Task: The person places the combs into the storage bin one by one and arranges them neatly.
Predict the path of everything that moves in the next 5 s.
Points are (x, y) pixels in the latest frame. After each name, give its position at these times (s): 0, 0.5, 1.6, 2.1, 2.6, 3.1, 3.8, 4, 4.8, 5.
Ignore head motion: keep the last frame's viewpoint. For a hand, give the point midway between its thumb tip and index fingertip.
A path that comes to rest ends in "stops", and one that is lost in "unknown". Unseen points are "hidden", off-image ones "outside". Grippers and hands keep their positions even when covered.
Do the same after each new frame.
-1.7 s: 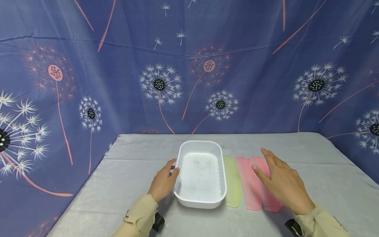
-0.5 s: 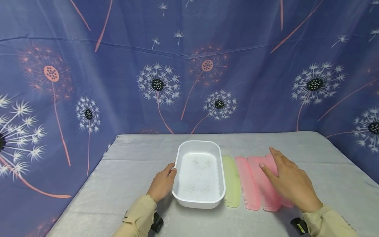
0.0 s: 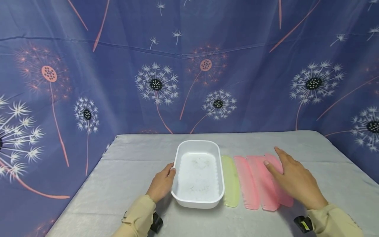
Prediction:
right hand: (276, 155) (282, 154) (286, 161) unknown

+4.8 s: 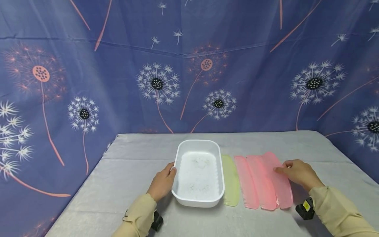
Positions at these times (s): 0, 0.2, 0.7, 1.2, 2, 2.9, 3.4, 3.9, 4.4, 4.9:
translucent pink comb: (280, 180) (280, 180) (278, 176) (271, 171) (258, 165) (235, 162) (227, 165) (218, 164) (211, 163) (200, 164)
right hand: (286, 172) (285, 172) (284, 168) (278, 165) (264, 160) (239, 156) (233, 159) (225, 158) (216, 156) (206, 157)

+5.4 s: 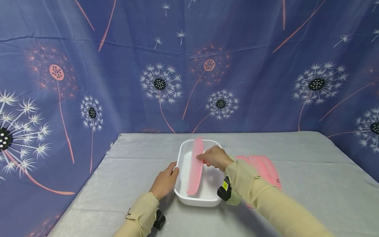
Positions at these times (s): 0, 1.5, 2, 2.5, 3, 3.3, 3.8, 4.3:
translucent pink comb: (195, 167) hidden (190, 174) stops

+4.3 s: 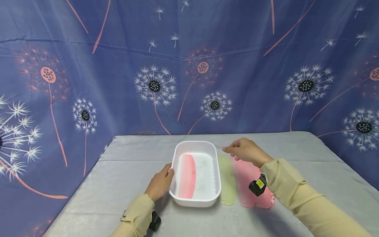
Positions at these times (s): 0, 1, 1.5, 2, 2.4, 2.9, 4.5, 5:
right hand: (229, 153) (249, 156) (255, 161) unknown

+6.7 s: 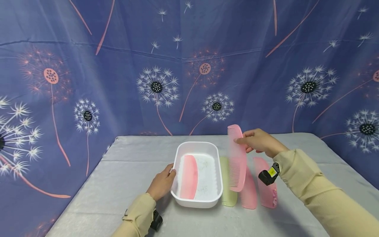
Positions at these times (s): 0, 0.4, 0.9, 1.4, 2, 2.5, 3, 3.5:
translucent pink comb: (237, 158) (225, 153) (211, 160) (207, 169) (208, 173) (208, 176) stops
right hand: (244, 144) (229, 137) (215, 146) (212, 156) (212, 161) (214, 161) (220, 157) (229, 154)

